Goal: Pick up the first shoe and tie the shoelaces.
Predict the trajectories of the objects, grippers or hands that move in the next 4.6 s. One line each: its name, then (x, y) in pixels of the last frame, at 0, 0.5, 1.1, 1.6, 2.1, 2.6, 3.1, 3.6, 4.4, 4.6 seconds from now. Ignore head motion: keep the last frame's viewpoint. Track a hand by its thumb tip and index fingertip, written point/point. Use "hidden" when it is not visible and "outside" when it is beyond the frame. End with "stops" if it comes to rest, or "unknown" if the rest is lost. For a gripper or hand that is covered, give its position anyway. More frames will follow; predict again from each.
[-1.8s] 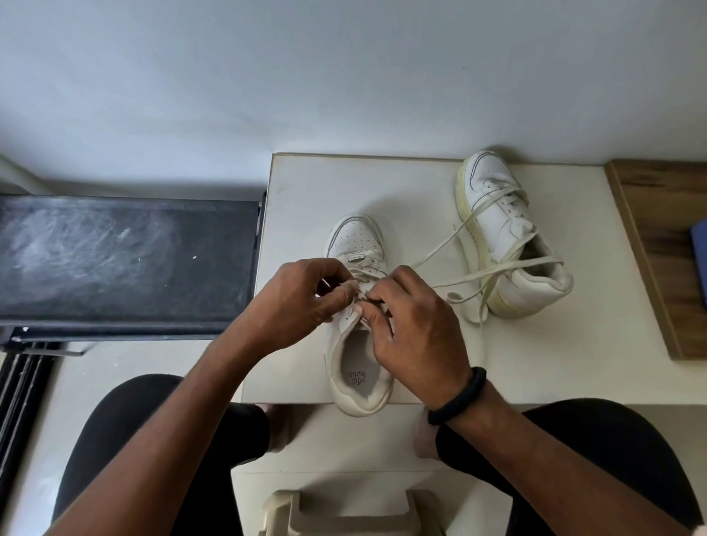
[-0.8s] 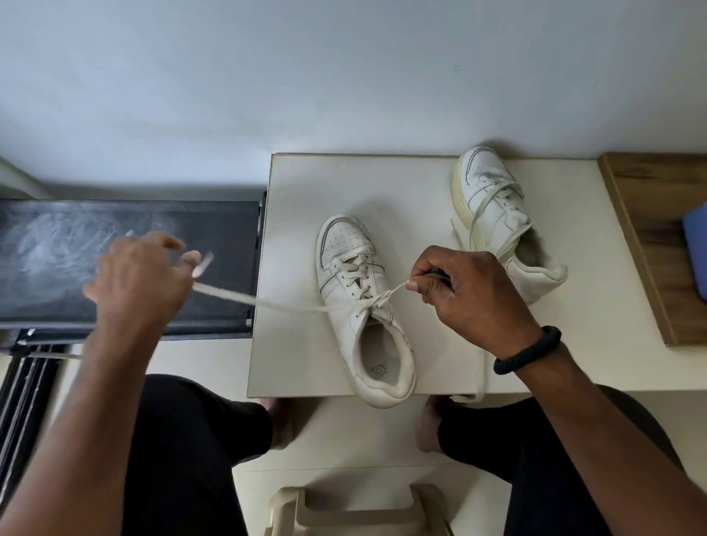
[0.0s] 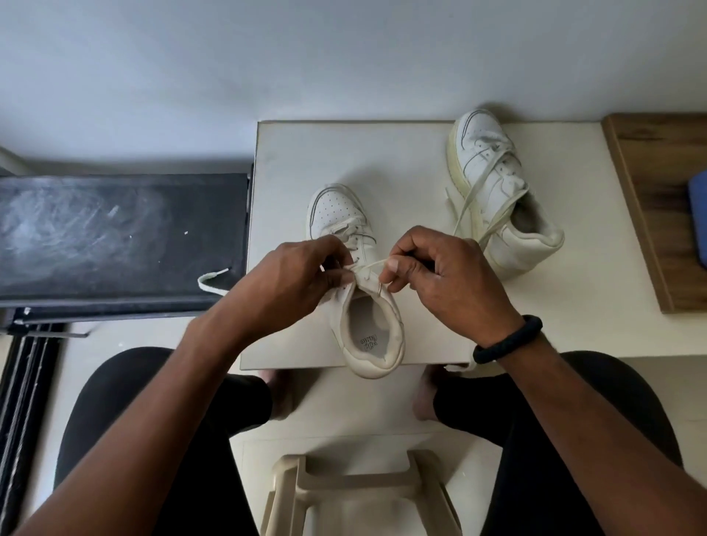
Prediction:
left hand: (349, 274)/(347, 267) (325, 278)/(323, 282) (320, 280)/(316, 285) (349, 246)/(354, 257) (348, 249)/(347, 241) (339, 258)/(346, 248) (338, 249)/(353, 245) (357, 256)/(347, 251) (355, 254)/(344, 239) (356, 256)/(351, 243)
right hand: (390, 257)/(393, 267) (396, 263)/(401, 268) (407, 306)/(404, 311) (388, 233)/(381, 238) (376, 245)/(370, 238) (375, 252)/(367, 231) (372, 245)/(372, 249) (369, 243)/(365, 237) (367, 239)/(354, 240) (369, 238)/(357, 240)

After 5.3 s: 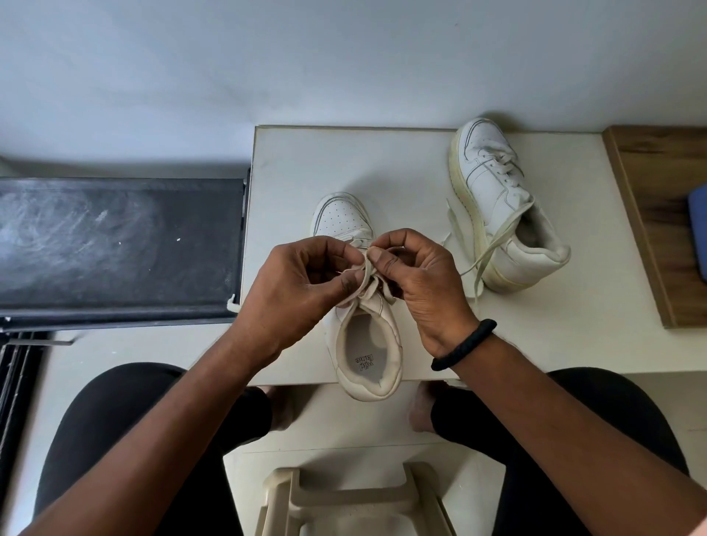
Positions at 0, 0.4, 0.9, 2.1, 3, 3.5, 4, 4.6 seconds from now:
left hand: (360, 275)/(359, 268) (347, 271)/(349, 263) (339, 261)/(361, 254) (348, 276)/(355, 288) (351, 291)/(351, 290) (328, 278)/(337, 268) (319, 277)/(325, 264) (322, 255)/(324, 283)
right hand: (373, 255)/(370, 250) (359, 279)/(354, 257) (373, 261)/(369, 280) (355, 288)/(361, 271) (358, 280)/(359, 277) (377, 290)/(382, 295) (423, 303)/(430, 311) (415, 286)/(409, 278)

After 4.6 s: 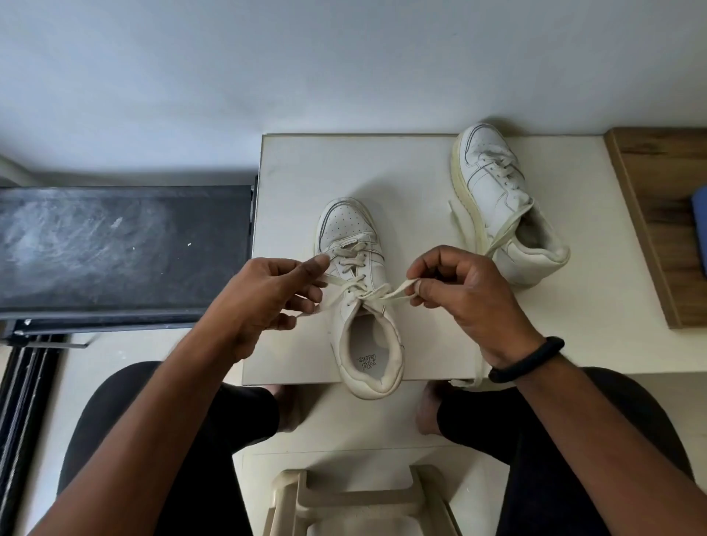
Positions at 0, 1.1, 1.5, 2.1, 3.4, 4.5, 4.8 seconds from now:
left hand: (326, 257)/(328, 285) (314, 256)/(307, 267) (314, 270)/(304, 290) (309, 284)/(299, 288) (357, 290)/(366, 285) stops
right hand: (416, 287)/(411, 279) (419, 304)/(429, 314) (432, 310)/(440, 312) (431, 320)/(437, 319) (463, 210)/(435, 237) (387, 296)/(398, 301) (382, 300)/(390, 301)

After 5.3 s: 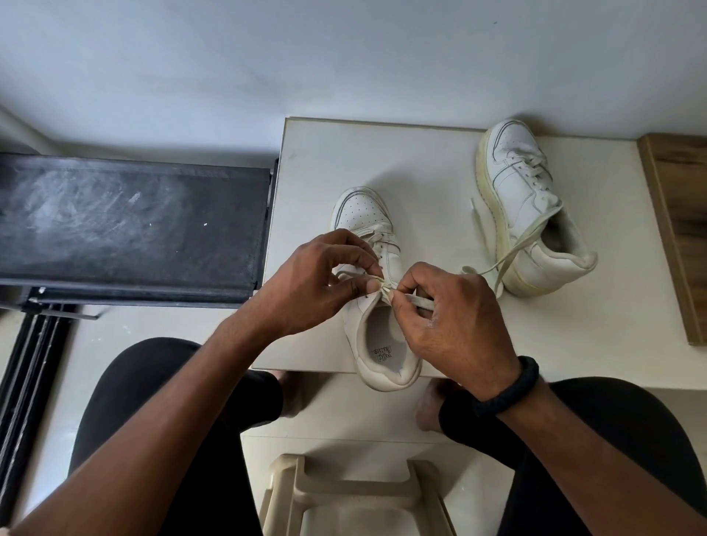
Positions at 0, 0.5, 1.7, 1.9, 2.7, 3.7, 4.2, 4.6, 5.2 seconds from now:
left hand: (377, 281)/(378, 276) (378, 283)/(377, 278) (365, 268)/(366, 258) (363, 273)/(365, 269) (373, 283)/(376, 276) (353, 275)/(356, 274) (328, 267)/(331, 268) (311, 263)/(312, 265) (307, 274)/(309, 291)
right hand: (389, 290)/(402, 296) (382, 287)/(396, 292) (383, 284)/(384, 281) (383, 284)/(387, 283) (381, 288)/(384, 275) (400, 295)/(398, 278) (399, 304)/(403, 294) (404, 301)/(411, 300) (405, 304)/(413, 304)

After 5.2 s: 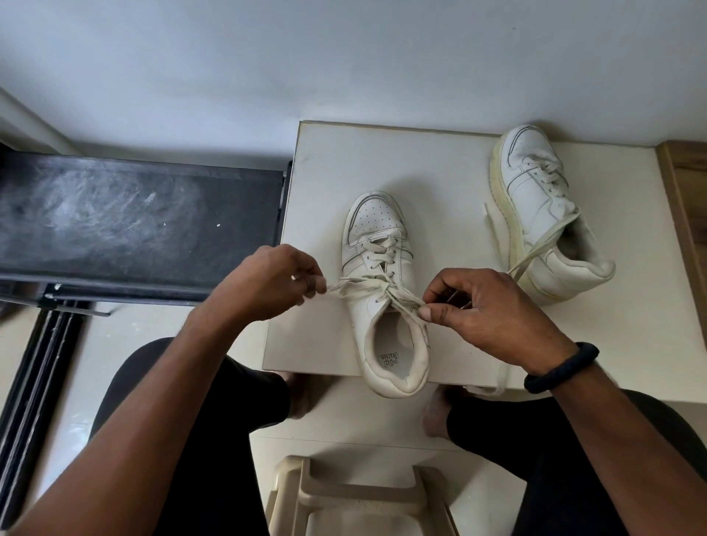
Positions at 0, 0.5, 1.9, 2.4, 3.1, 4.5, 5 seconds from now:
left hand: (319, 277)/(320, 293) (332, 262)/(338, 274) (359, 234)/(364, 237) (348, 273)/(364, 280) (368, 277)/(365, 282) (382, 281)/(371, 282) (384, 289)/(377, 279)
right hand: (417, 310)/(426, 309) (415, 313)/(424, 312) (388, 284)/(397, 270) (394, 291)/(390, 282) (395, 291)/(396, 281) (396, 287)/(400, 280) (397, 287)/(402, 282)

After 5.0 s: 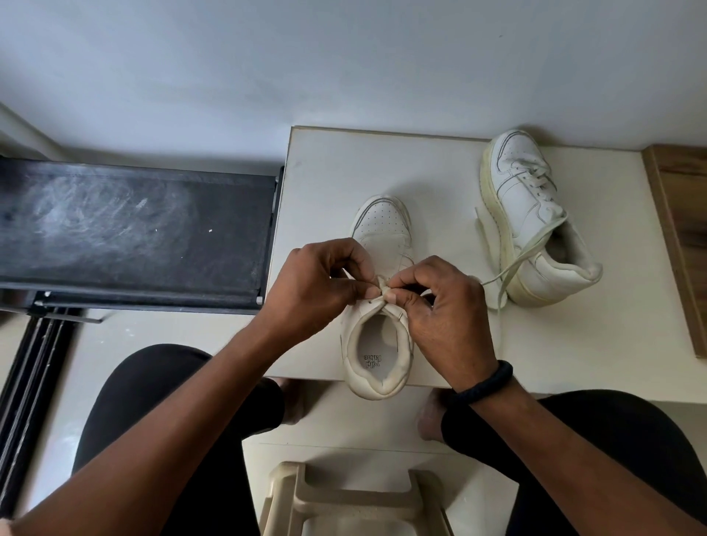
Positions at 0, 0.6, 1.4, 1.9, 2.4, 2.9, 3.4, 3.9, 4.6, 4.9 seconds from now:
left hand: (376, 294)/(368, 283) (365, 287)/(370, 283) (370, 287)/(371, 283) (398, 304)/(398, 288) (390, 302)/(401, 290) (393, 303)/(399, 287) (364, 280)/(367, 275) (354, 280)/(363, 278) (355, 285)/(370, 279) (344, 271)/(352, 257)
right hand: (389, 291)/(393, 287) (389, 293)/(398, 292) (388, 294)/(397, 293) (407, 306)/(415, 310) (435, 305)/(442, 308) (467, 333)/(474, 339) (396, 319)/(396, 295) (416, 298)/(423, 302) stops

